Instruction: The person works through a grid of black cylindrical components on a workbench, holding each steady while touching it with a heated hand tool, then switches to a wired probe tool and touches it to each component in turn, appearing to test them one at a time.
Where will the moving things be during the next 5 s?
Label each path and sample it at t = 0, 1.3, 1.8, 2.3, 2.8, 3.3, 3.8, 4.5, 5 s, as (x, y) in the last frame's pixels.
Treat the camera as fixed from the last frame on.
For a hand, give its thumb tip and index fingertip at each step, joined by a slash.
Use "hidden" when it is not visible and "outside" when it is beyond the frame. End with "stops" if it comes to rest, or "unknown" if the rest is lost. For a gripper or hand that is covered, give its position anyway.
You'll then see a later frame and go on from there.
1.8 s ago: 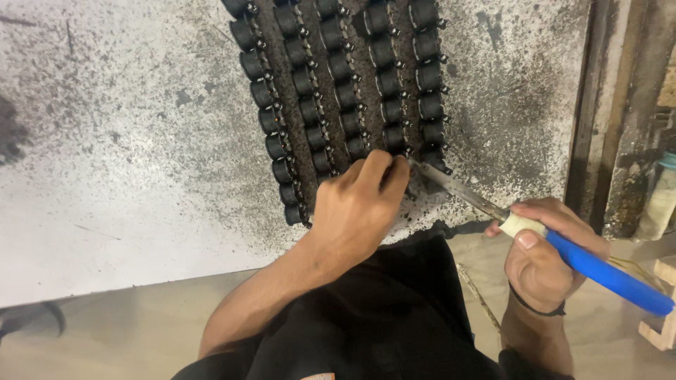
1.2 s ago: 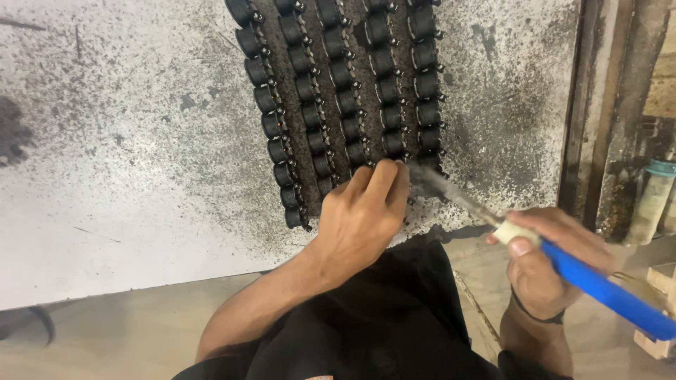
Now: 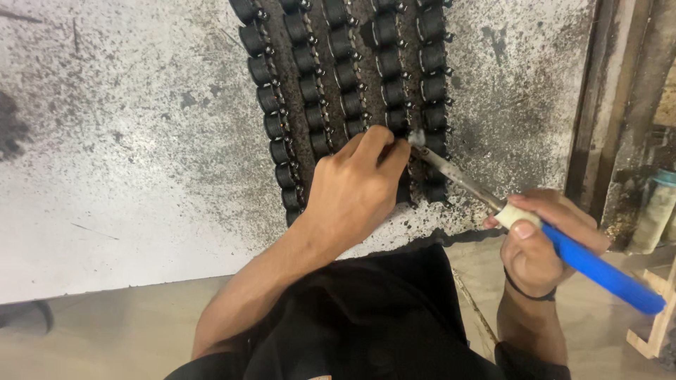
soldering iron with blue handle: (534, 226) (554, 222) (534, 251) (558, 202) (531, 205) (547, 185) (555, 184) (547, 185) (549, 155)
left hand: (386, 170)/(400, 145) (397, 158)/(401, 144) (385, 192)/(402, 166) (366, 150)/(376, 130) (387, 141)/(401, 115) (393, 135)/(403, 119) (388, 144)/(398, 124) (392, 131)/(401, 114) (389, 100)/(419, 65)
right hand: (525, 226)/(516, 201) (552, 225)/(539, 199) (520, 250)/(514, 226) (550, 199)/(543, 180) (519, 194)/(518, 173) (545, 173)/(526, 166) (549, 166)/(533, 161) (536, 176)/(520, 164) (542, 144)/(537, 126)

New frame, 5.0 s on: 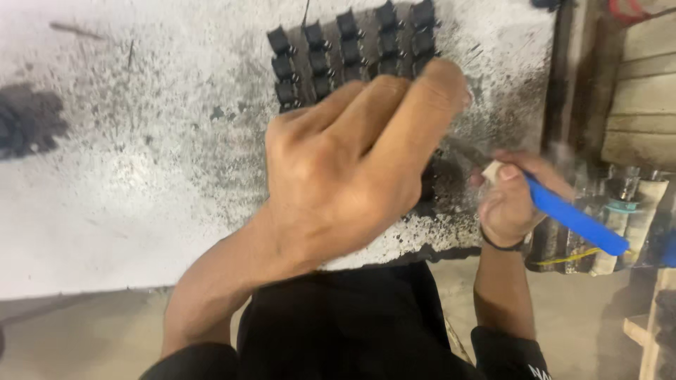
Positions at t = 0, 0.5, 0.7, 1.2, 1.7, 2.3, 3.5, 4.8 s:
soldering iron with blue handle: (523, 187) (523, 188) (535, 181) (534, 185) (535, 181) (532, 184) (517, 170) (522, 163)
left hand: (391, 123)/(417, 96) (385, 136)/(395, 123) (385, 133)/(392, 126) (390, 129)/(398, 120) (394, 134)/(402, 119) (390, 131)/(395, 125) (382, 101)/(403, 79) (386, 109)/(392, 103)
right hand: (516, 176)/(513, 163) (518, 171)/(507, 163) (530, 161)/(514, 161) (530, 168)/(517, 165) (527, 164)/(513, 163) (523, 166)/(512, 163) (513, 153)/(506, 144) (520, 144)/(503, 138)

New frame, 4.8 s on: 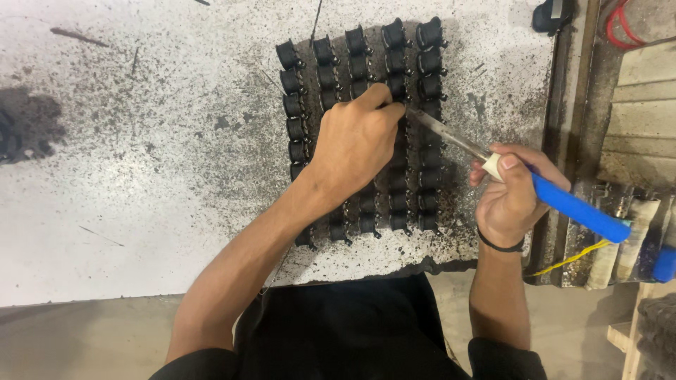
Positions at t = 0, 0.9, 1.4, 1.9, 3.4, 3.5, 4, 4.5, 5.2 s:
soldering iron with blue handle: (520, 178) (520, 154) (517, 153) (522, 150) (518, 125) (522, 118) (529, 115) (528, 117) (535, 100)
left hand: (388, 121)/(394, 115) (384, 61)/(409, 46) (387, 90)/(395, 84) (386, 91)/(394, 87) (381, 71)/(387, 66) (387, 64)/(392, 60) (388, 67)/(391, 62) (386, 68)/(391, 62) outside
right hand: (518, 160)/(502, 153) (509, 136)/(499, 130) (509, 132)/(497, 124) (516, 127)/(500, 126) (503, 104)/(493, 94) (510, 97)/(498, 90) (517, 90)/(501, 88) (513, 93)/(497, 89) (525, 78)/(509, 69)

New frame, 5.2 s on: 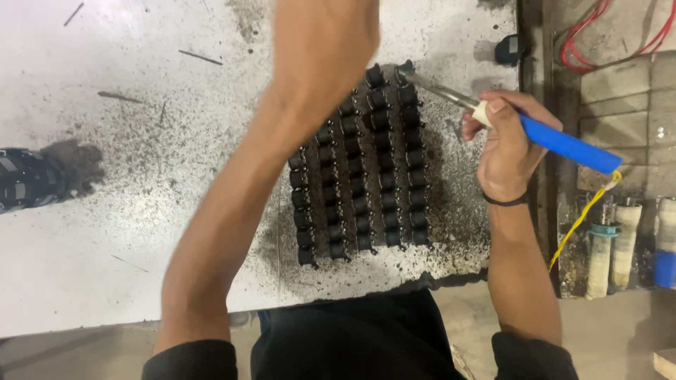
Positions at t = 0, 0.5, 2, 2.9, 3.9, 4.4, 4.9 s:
soldering iron with blue handle: (511, 123) (493, 125) (494, 119) (534, 113) (524, 113) (528, 113) (557, 121)
left hand: (370, 13)/(367, 11) (361, 83)/(372, 71) (370, 79)/(373, 78) (405, 15)/(410, 13) (395, 76)/(394, 78) (398, 73)/(401, 73) (399, 69)/(396, 66)
right hand: (499, 105)/(485, 99) (476, 105)/(466, 100) (480, 98)/(469, 95) (525, 98)/(519, 97) (511, 92)/(503, 95) (513, 91)/(503, 95) (539, 100)/(528, 100)

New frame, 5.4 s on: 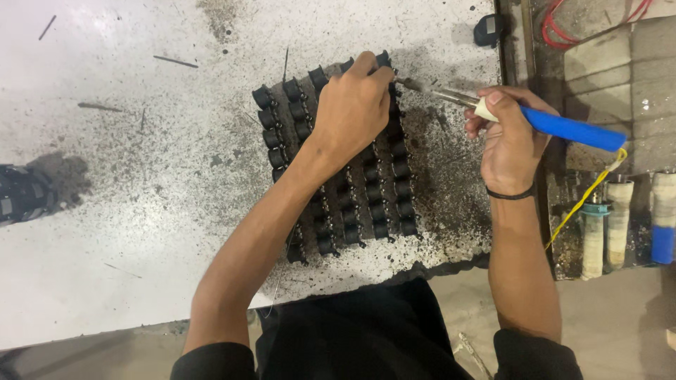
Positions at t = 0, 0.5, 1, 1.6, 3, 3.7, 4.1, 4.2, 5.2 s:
soldering iron with blue handle: (513, 115) (516, 115) (519, 114) (512, 118) (517, 140) (516, 147) (517, 145) (518, 145) (519, 165)
left hand: (381, 89)/(386, 80) (385, 85)/(387, 83) (385, 81)/(388, 81) (384, 83)/(387, 78) (390, 107)/(394, 105) (390, 110)/(391, 109) (390, 106)/(393, 103) (390, 106)/(392, 103) (389, 131)/(394, 126)
right hand: (499, 96)/(489, 94) (504, 92)/(493, 96) (505, 93)/(495, 96) (498, 97)/(487, 97) (506, 121)/(492, 121) (508, 124)/(496, 124) (509, 124)/(496, 124) (506, 125)/(494, 124) (507, 147)/(494, 147)

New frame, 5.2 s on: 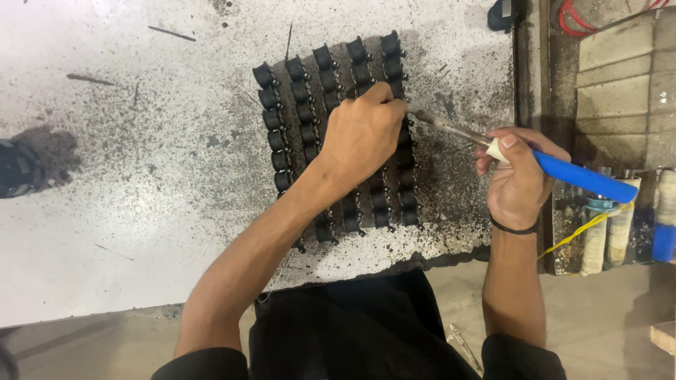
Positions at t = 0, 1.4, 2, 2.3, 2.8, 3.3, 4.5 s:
soldering iron with blue handle: (524, 157) (531, 185) (529, 186) (530, 185) (535, 187) (548, 184) (531, 212)
left hand: (393, 117)/(398, 113) (391, 130)/(397, 119) (401, 144)/(406, 136) (399, 147)/(408, 136) (397, 148)/(403, 140) (400, 136)/(400, 127) (399, 169)/(406, 161)
right hand: (513, 139)/(499, 138) (526, 165)/(525, 159) (523, 168)/(513, 165) (525, 166)/(515, 164) (524, 169)/(516, 164) (539, 172)/(530, 170) (528, 195)/(527, 189)

